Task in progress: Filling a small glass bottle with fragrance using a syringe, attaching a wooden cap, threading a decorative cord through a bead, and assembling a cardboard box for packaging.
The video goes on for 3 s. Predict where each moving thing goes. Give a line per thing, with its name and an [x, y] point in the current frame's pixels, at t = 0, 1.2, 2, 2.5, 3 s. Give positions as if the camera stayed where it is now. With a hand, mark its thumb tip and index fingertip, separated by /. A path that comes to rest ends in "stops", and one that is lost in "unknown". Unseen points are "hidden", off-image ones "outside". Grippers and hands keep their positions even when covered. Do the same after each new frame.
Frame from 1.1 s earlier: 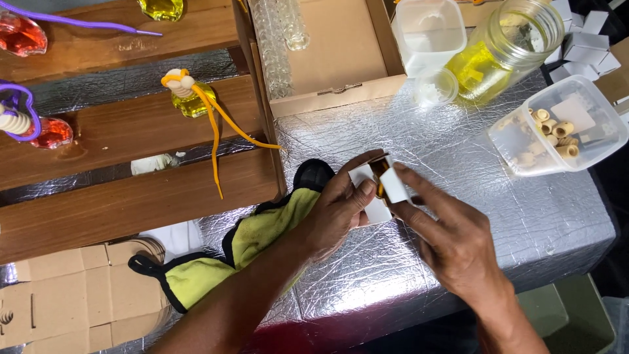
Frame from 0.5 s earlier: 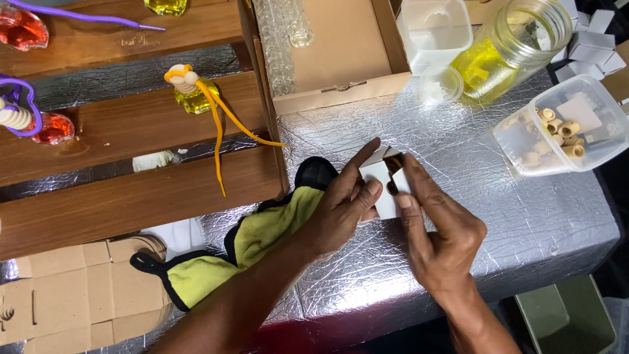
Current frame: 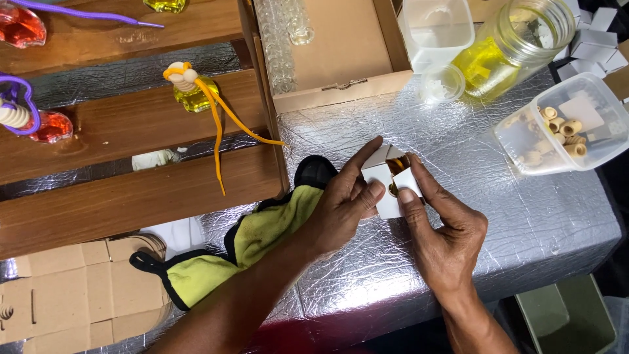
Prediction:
small white cardboard box: [389, 182] [392, 179] [383, 179] [381, 178] [375, 173]
right hand: [403, 194]/[417, 159] [418, 191]/[422, 163] [397, 200]/[407, 173] [391, 201]/[402, 176] [369, 211]/[385, 179]

